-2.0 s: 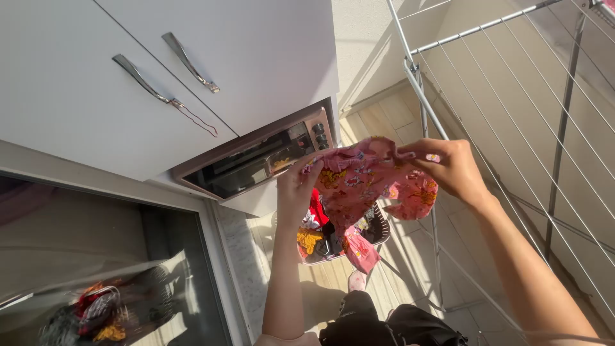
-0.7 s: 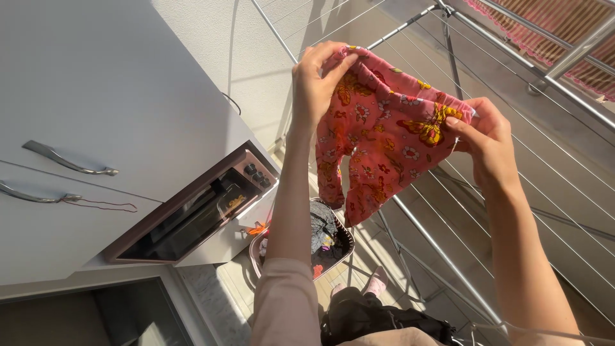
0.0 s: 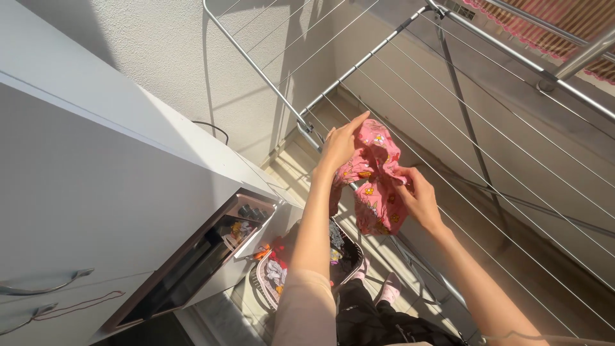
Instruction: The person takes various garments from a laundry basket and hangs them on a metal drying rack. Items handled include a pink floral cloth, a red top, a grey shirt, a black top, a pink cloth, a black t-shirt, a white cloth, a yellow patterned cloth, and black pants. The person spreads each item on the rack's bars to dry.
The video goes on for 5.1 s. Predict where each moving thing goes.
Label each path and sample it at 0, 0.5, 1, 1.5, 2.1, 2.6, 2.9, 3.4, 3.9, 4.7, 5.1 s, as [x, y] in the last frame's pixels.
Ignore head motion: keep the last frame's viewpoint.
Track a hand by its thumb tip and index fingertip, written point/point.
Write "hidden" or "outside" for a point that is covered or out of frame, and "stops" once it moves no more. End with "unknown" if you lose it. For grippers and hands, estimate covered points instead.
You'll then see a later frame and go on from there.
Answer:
pink floral pants: [375, 178] [372, 182] [363, 192] [364, 187] [358, 171] [370, 192] [380, 184] [376, 183] [365, 174] [355, 167] [365, 179]
left hand: [350, 137]/[365, 114] [332, 164]/[331, 160] [326, 159]/[325, 146] [332, 196]/[322, 188] [327, 161]/[322, 135] [348, 176]/[348, 178] [359, 179]/[361, 172] [374, 187]/[375, 189] [346, 152]/[347, 152] [381, 188]/[380, 191] [354, 154]/[356, 149]
right hand: [394, 183]/[396, 175] [379, 189]/[389, 178] [375, 178]/[372, 173] [368, 216]/[365, 214] [373, 210]/[366, 191] [370, 205]/[372, 196] [383, 213]/[384, 213] [381, 203]/[375, 200] [371, 178]/[370, 174] [396, 215]/[398, 208] [388, 201]/[393, 187]

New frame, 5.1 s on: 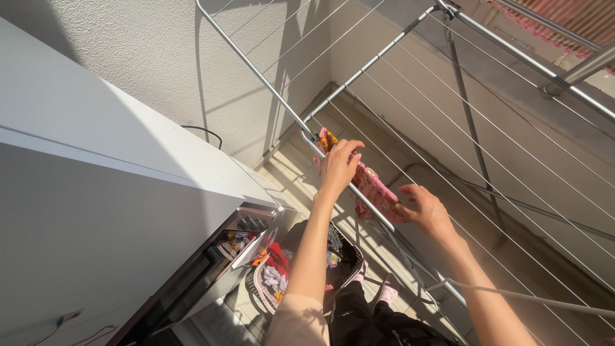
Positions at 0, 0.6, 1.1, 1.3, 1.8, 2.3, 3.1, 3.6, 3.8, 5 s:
pink floral pants: [367, 183] [352, 181] stops
red printed top: [277, 256] [277, 256] [277, 256] [277, 256] [277, 256] [282, 268] [291, 304] [335, 344] [332, 340] [350, 335]
mustard yellow garment: [287, 301] [287, 301] [287, 301] [287, 301] [287, 301] [297, 294] outside stops
left hand: [360, 159]/[362, 154] [348, 181]/[356, 176] [299, 287]/[301, 280] [285, 322]/[286, 315] [294, 300]/[291, 295] [296, 299]/[289, 296] [254, 331]/[256, 318] outside outside outside/[358, 321]
right hand: [397, 210]/[401, 194] [366, 187]/[358, 174] [340, 261]/[329, 254] [326, 288]/[316, 284] [300, 288]/[294, 286] [293, 275]/[295, 271] [274, 312]/[275, 306] outside/[334, 313] outside/[353, 343] outside

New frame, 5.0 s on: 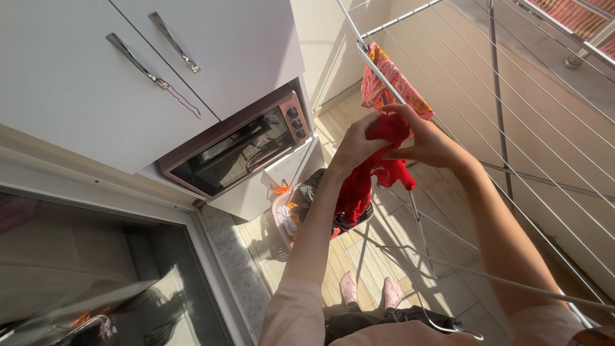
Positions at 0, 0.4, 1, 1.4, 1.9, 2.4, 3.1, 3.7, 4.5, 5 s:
red printed top: [373, 168] [385, 184] [444, 172] [444, 173] [495, 183] [503, 194] [478, 203] [473, 200] [465, 199] [478, 201]
left hand: [389, 145]/[390, 123] [362, 196]/[359, 182] [323, 156]/[326, 155] [429, 68]/[447, 41] [457, 121]/[467, 105] [466, 118]/[471, 117] [451, 165]/[433, 166] [477, 159]/[481, 160] [486, 164]/[498, 164] [450, 146]/[460, 151]
right hand: [388, 156]/[387, 110] [409, 148]/[404, 136] [540, 158]/[537, 154] [499, 196]/[487, 194] [559, 231]/[561, 223] [578, 259]/[576, 253] [489, 222]/[488, 233] [509, 195]/[524, 185] [485, 230]/[480, 224] [511, 222]/[505, 220]

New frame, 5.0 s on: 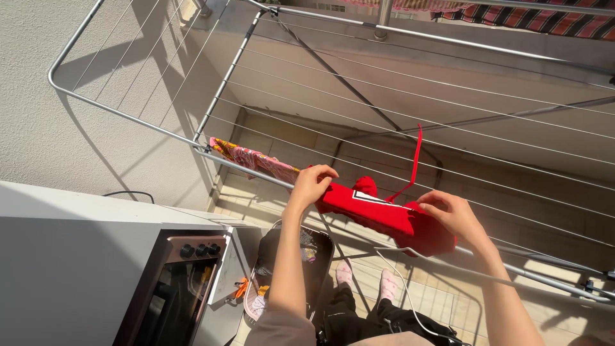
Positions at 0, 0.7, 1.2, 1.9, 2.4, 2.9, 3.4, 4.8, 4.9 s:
red printed top: [384, 211] [381, 204] [376, 213] [373, 217] [385, 203] [395, 212] [397, 208] [403, 203] [403, 203]
left hand: [327, 183]/[338, 180] [346, 191]/[344, 189] [343, 203]/[343, 197] [314, 180]/[305, 184] [308, 167]/[307, 169] [314, 148]/[313, 149] [321, 179]/[328, 175] [324, 201]/[334, 194] [316, 213]/[325, 206]
right hand: [421, 210]/[417, 207] [406, 223]/[395, 221] [403, 214]/[401, 213] [441, 213]/[450, 223] [474, 216]/[473, 219] [499, 220]/[501, 226] [478, 224]/[475, 215] [417, 200]/[414, 195] [399, 205]/[392, 197]

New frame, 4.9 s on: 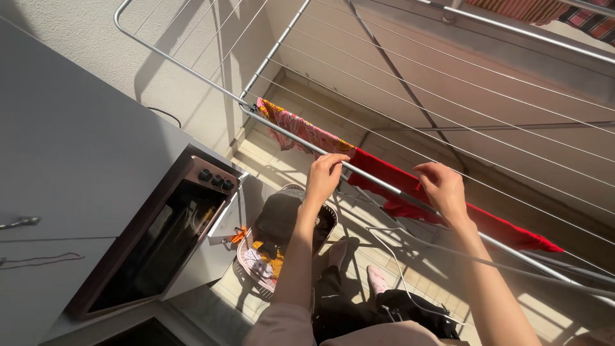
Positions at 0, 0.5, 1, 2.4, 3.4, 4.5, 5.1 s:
grey crinkled shirt: [283, 216] [283, 216] [283, 216] [291, 213] [275, 214] [291, 172] [283, 167]
left hand: [337, 166]/[349, 161] [262, 268]/[264, 258] [283, 269]/[283, 263] [261, 266]/[263, 263] [224, 261]/[223, 251] [294, 240]/[282, 247] [269, 254]/[268, 256]
right hand: [418, 179]/[413, 171] [310, 232]/[305, 229] [297, 243]/[292, 240] [280, 190]/[276, 182] [249, 184]/[242, 171] [242, 170]/[233, 168] [267, 141]/[256, 138]

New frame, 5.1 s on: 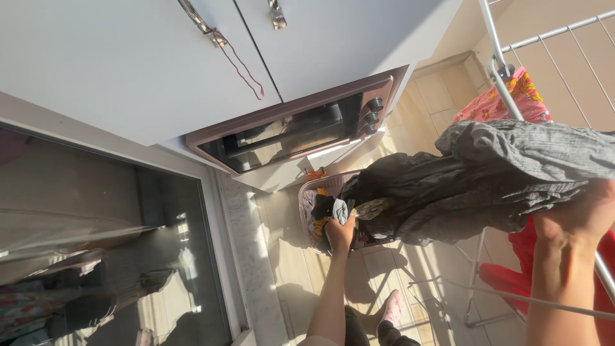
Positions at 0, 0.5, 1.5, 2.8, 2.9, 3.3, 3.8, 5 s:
grey crinkled shirt: [490, 181] [466, 190] [407, 211] [425, 208] [414, 207] [388, 203] [402, 228] [402, 228]
plain pink cloth: hidden hidden [369, 241] [339, 225] [340, 225] [356, 230] [338, 213] [338, 220]
left hand: [352, 215]/[345, 214] [414, 232]/[404, 215] [371, 253]/[364, 226] [338, 207]/[336, 210] [336, 207]/[335, 210] [363, 215]/[360, 210] [331, 206]/[322, 193] [335, 193]/[336, 186]
right hand: [571, 164]/[560, 147] [497, 178]/[490, 165] [443, 217]/[440, 208] [470, 225]/[472, 208] [447, 224]/[454, 219] [384, 231]/[392, 232] [448, 267]/[449, 263] [417, 249]/[425, 256]

